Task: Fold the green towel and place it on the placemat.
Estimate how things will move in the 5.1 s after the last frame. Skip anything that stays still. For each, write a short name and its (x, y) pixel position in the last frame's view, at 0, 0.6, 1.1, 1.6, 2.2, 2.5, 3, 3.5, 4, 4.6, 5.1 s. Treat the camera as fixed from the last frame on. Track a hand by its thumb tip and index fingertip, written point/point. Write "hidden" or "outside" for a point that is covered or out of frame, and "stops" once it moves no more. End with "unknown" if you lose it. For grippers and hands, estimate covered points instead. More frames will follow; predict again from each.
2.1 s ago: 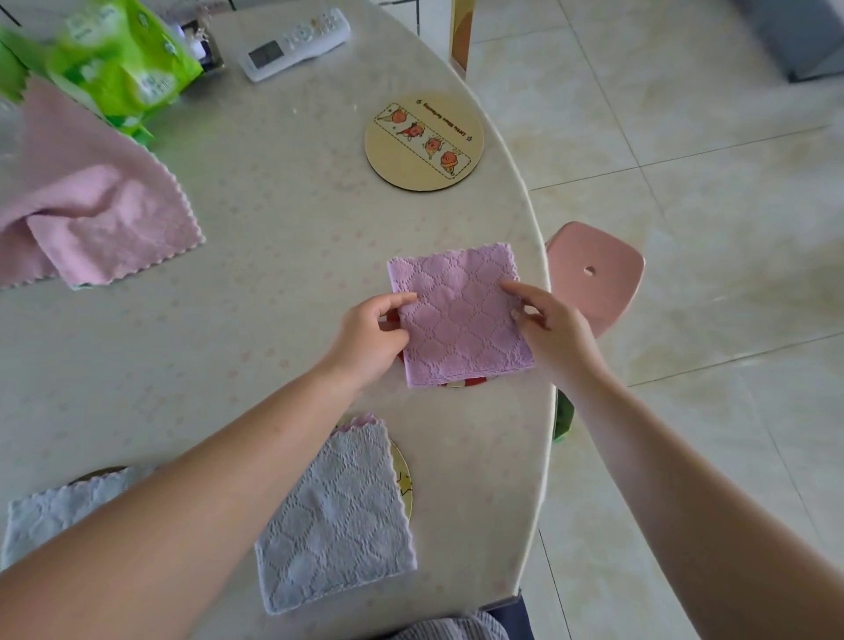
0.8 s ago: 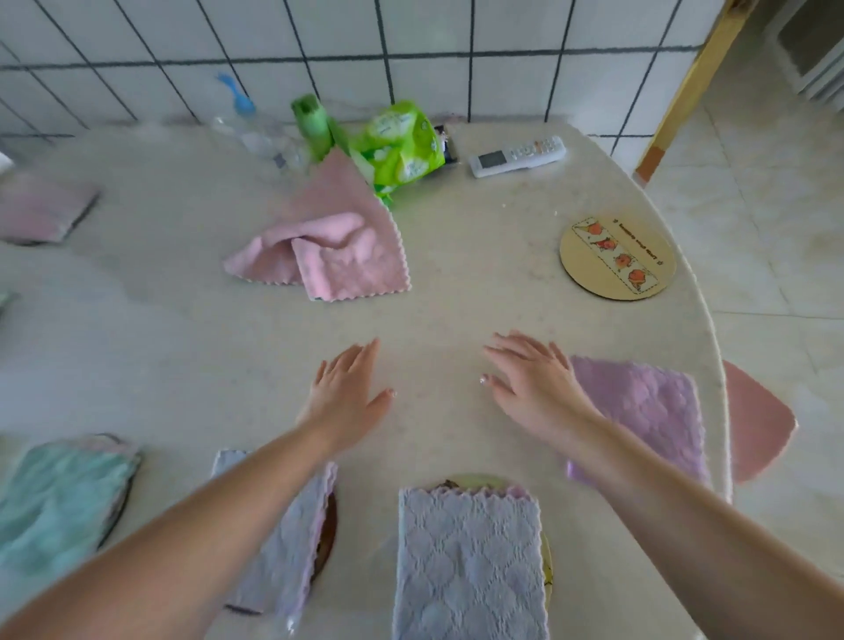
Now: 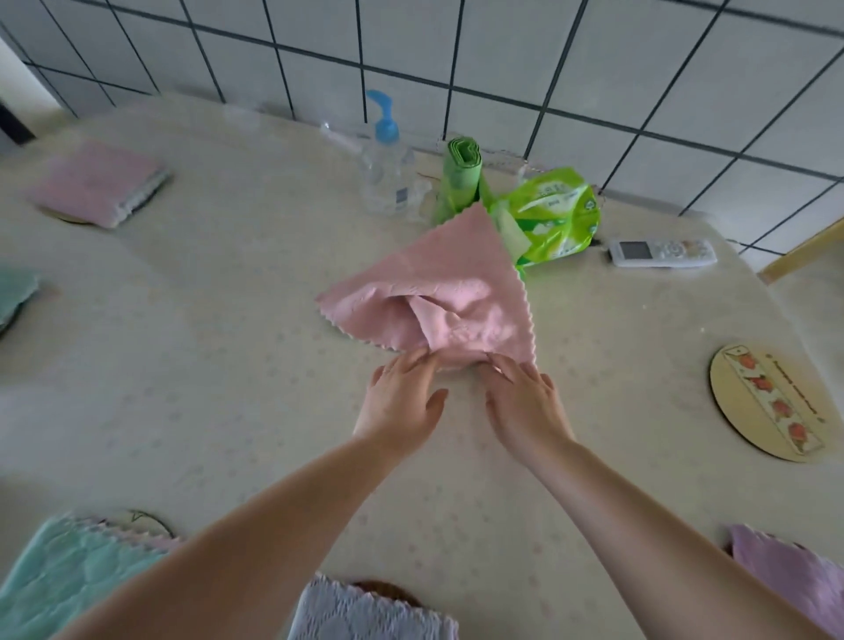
green towel with pink reverse: (442, 293) (467, 328) (432, 272) (378, 383) (387, 477) (389, 462) (390, 454) (387, 453) (387, 453) (386, 455) (411, 425)
left hand: (442, 387)/(444, 346) (358, 307)/(385, 274) (218, 115)/(242, 99) (194, 441)/(206, 440) (249, 464)/(251, 476) (263, 425)/(266, 438) (271, 406)/(273, 414) (374, 463)/(386, 420) (342, 457)/(326, 400) (389, 527)/(403, 515) (349, 432)/(366, 426)
right hand: (494, 391)/(476, 359) (567, 290)/(544, 251) (650, 173)/(636, 164) (523, 457)/(524, 455) (498, 456)/(504, 464) (488, 412)/(488, 412) (487, 395)/(488, 401) (392, 441)/(389, 398) (422, 453)/(444, 405) (384, 399)/(384, 382) (454, 393)/(467, 399)

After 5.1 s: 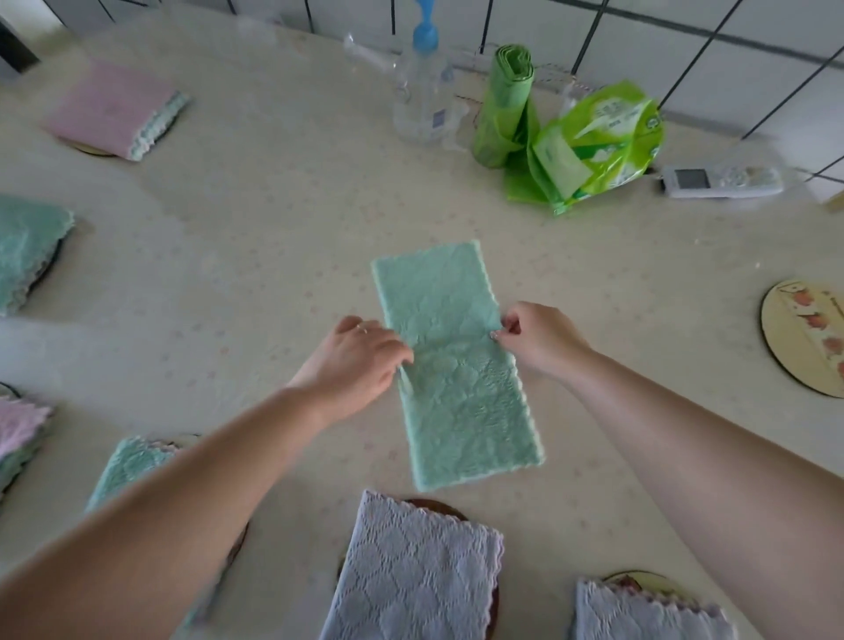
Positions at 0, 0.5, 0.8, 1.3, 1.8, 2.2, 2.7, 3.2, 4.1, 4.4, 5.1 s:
green towel with pink reverse: (454, 360) (457, 357) (457, 354) (463, 331) (470, 322) (470, 321) (470, 321) (468, 321) (794, 427) outside (834, 336)
left hand: (394, 366)/(410, 361) (357, 403)/(394, 407) (392, 399)/(400, 397) (402, 340)/(407, 345) (414, 304)/(413, 314) (420, 297)/(421, 277) (454, 321)/(435, 273) (414, 312)/(420, 287) (704, 401)/(732, 379) (785, 365)/(815, 344) (780, 315)/(788, 292)
right hand: (495, 330)/(508, 336) (509, 441)/(495, 413) (496, 414)/(494, 406) (513, 354)/(510, 360) (530, 314)/(520, 332) (550, 306)/(545, 291) (469, 331)/(493, 284) (500, 342)/(528, 289) (839, 441)/outside outside outside

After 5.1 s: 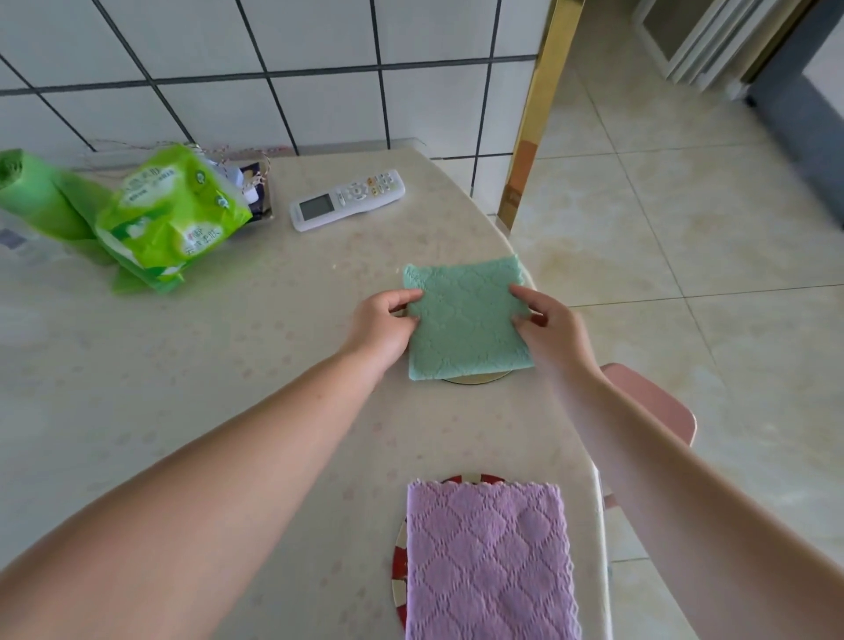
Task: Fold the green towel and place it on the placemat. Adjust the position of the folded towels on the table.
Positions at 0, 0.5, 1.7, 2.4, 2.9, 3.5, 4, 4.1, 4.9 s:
left hand: (413, 317)/(420, 290) (413, 356)/(408, 343) (412, 552)/(404, 559) outside outside outside outside outside outside
right hand: (518, 316)/(508, 283) (525, 350)/(525, 336) (558, 573)/(543, 566) outside outside outside outside outside outside

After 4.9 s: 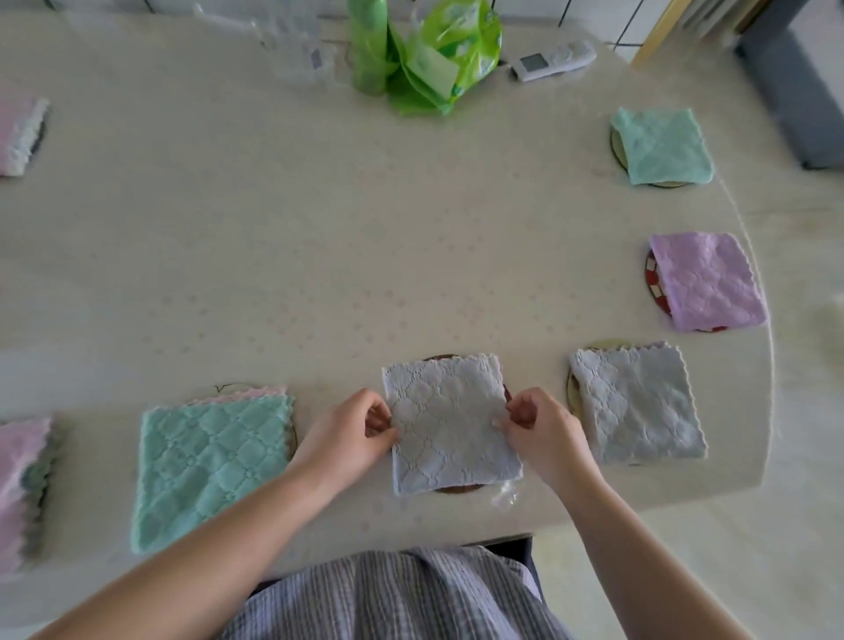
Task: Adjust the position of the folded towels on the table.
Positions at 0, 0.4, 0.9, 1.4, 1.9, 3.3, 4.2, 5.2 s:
green towel: (211, 462) (211, 462) (211, 462) (211, 462) (231, 464) (244, 461) (281, 443) (281, 443)
pink towel: (20, 491) (20, 491) (20, 491) (20, 491) (20, 491) (20, 491) (12, 494) outside
left hand: (400, 428)/(387, 422) (411, 433)/(401, 427) (443, 443)/(415, 388) (323, 449)/(324, 428) (145, 479)/(148, 455) (148, 452)/(126, 448) outside outside
right hand: (496, 419)/(507, 410) (508, 425)/(517, 418) (456, 432)/(457, 391) (384, 441)/(370, 412) (271, 434)/(263, 400) (277, 427)/(284, 399) (24, 483)/(43, 475) (7, 487)/(13, 482)

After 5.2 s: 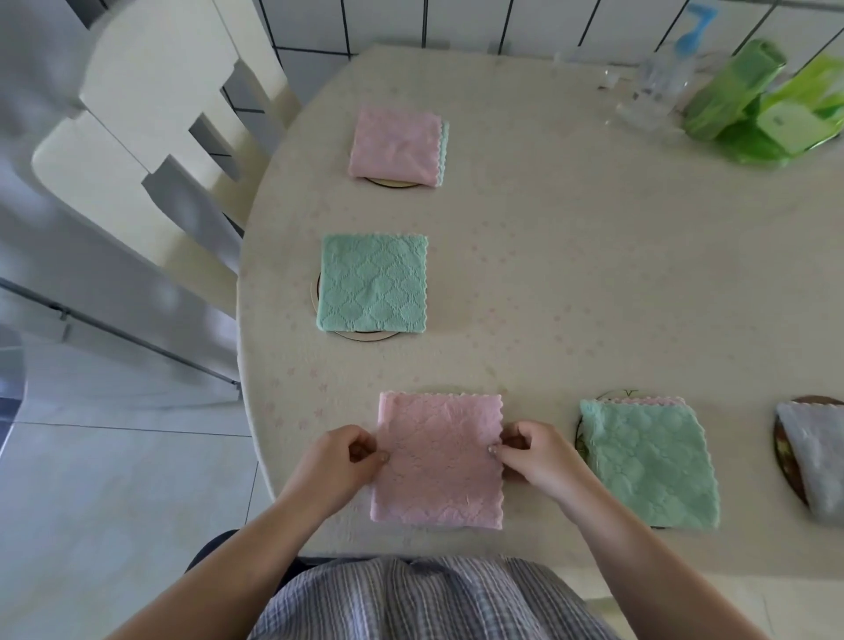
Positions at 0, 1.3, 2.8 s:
pink towel: (439, 459) (440, 442) hidden
left hand: (385, 452)/(378, 456) (325, 305)/(315, 289) (353, 171)/(333, 164)
right hand: (490, 448)/(490, 444) (410, 306)/(409, 290) (436, 175)/(445, 156)

